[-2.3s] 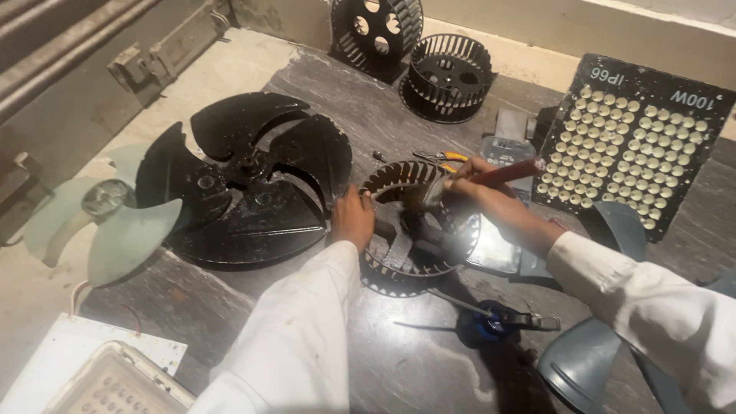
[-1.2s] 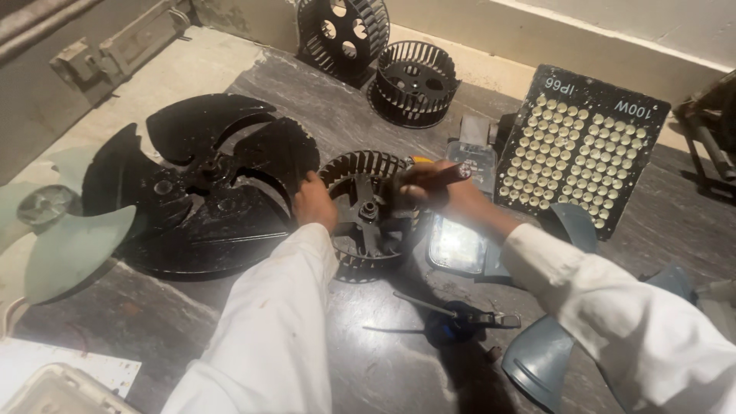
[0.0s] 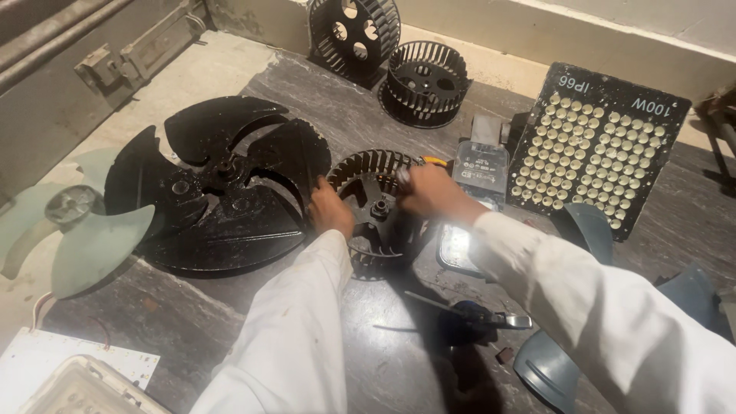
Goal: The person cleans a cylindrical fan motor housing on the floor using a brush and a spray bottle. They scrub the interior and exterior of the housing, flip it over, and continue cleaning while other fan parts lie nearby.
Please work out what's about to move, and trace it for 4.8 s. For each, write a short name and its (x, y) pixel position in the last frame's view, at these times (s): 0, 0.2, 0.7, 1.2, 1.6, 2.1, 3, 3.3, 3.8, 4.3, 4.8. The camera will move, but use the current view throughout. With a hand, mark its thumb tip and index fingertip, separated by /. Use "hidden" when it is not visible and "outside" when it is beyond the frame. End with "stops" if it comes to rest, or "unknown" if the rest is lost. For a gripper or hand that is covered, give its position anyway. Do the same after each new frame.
black cylindrical blower wheel with spoked hub: (377, 213) (379, 216) (387, 218) (380, 207) (377, 213) (381, 199) (377, 185) (383, 186) (375, 186) (385, 191) (381, 195)
paintbrush with dark red handle: (407, 193) (407, 175) (386, 199) (468, 158) (431, 168) (423, 186) (417, 198) (424, 177) (440, 164) (440, 174) (401, 182)
left hand: (343, 201)/(320, 178) (344, 205)/(322, 178) (349, 207)/(328, 182) (351, 218)/(308, 200) (343, 178)/(315, 164) (343, 177)/(338, 159) (346, 166)/(343, 129) (353, 164)/(357, 127) (331, 161)/(334, 129) (356, 173)/(356, 132) (341, 175)/(347, 140)
right hand: (403, 199)/(408, 187) (392, 176)/(391, 189) (374, 207)/(378, 215) (457, 154)/(448, 156) (416, 181)/(416, 174) (424, 199)/(413, 189) (410, 203)/(408, 196) (408, 181)/(411, 180) (426, 170)/(424, 176) (435, 162)/(431, 168) (383, 180)/(378, 196)

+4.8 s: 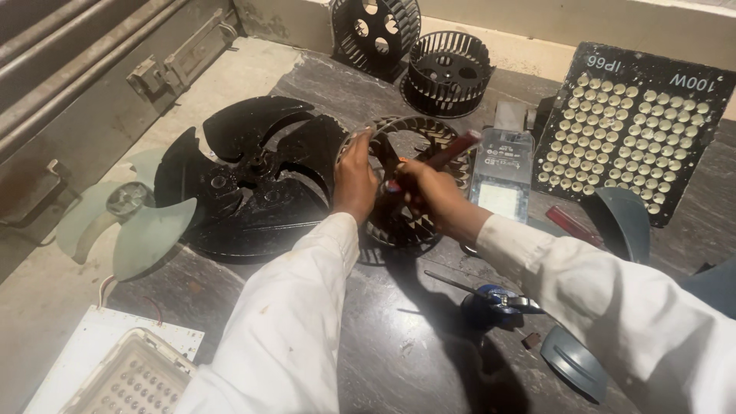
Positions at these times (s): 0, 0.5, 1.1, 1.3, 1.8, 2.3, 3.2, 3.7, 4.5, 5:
black cylindrical blower wheel with spoked hub: (404, 182) (398, 182) (403, 179) (406, 186) (416, 214) (411, 214) (416, 210) (420, 203) (422, 200) (420, 197)
paintbrush with dark red handle: (423, 168) (423, 176) (427, 168) (445, 160) (410, 199) (449, 190) (477, 183) (468, 214) (473, 146) (440, 216)
left hand: (365, 164)/(370, 129) (349, 168)/(345, 137) (365, 165)/(365, 130) (359, 180)/(348, 155) (368, 190)/(359, 184) (368, 211)/(359, 216) (375, 228)/(368, 225) (376, 199)/(361, 209) (372, 196)/(372, 201) (377, 194)/(359, 189)
right hand: (405, 166)/(401, 182) (415, 192)/(419, 183) (414, 155)/(411, 166) (443, 146)/(435, 159) (394, 215)/(387, 201) (448, 198)/(430, 194) (502, 154)/(527, 125) (500, 209)/(505, 200) (488, 155)/(485, 146) (471, 222)/(449, 213)

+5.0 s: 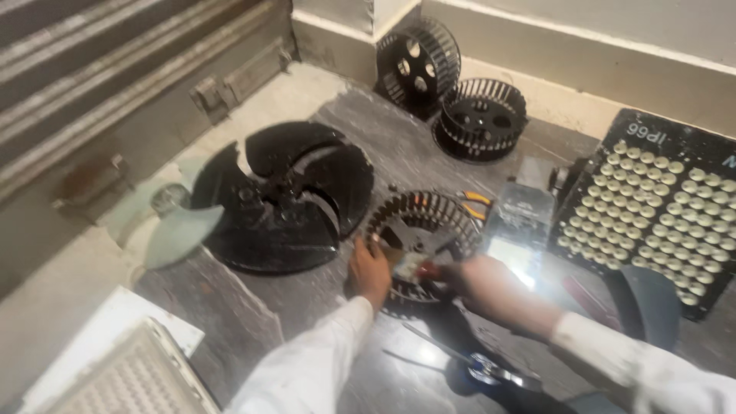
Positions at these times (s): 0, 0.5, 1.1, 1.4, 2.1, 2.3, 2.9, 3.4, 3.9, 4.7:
black cylindrical blower wheel with spoked hub: (419, 246) (409, 226) (391, 247) (391, 249) (417, 263) (415, 273) (416, 276) (421, 277) (415, 279) (414, 277)
paintbrush with dark red handle: (431, 271) (571, 211) (528, 229) (474, 265) (470, 290) (480, 281) (423, 248) (407, 221) (386, 209) (396, 215)
left hand: (373, 238)/(359, 229) (370, 201)/(369, 173) (380, 349)/(390, 346) (369, 253)/(361, 225) (367, 260)/(365, 242) (368, 257)/(367, 241) (370, 256)/(366, 246) (378, 261)/(371, 252) (370, 260)/(360, 240) (354, 234)/(359, 254)
right hand: (461, 284)/(441, 270) (578, 234)/(574, 255) (548, 257)/(551, 263) (498, 280)/(514, 274) (509, 307)/(500, 292) (528, 306)/(519, 297) (428, 249)/(427, 238) (398, 223)/(402, 216) (379, 214)/(378, 208) (395, 219)/(392, 214)

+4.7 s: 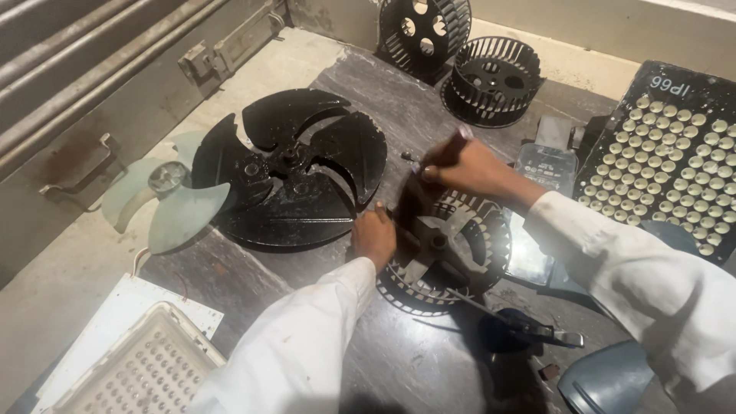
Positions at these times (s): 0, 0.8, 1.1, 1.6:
paintbrush with dark red handle: (429, 178) (435, 198) (430, 197) (428, 210)
right hand: (429, 183)/(423, 178) (424, 198)/(422, 193) (425, 200)/(421, 197) (422, 207)/(418, 196)

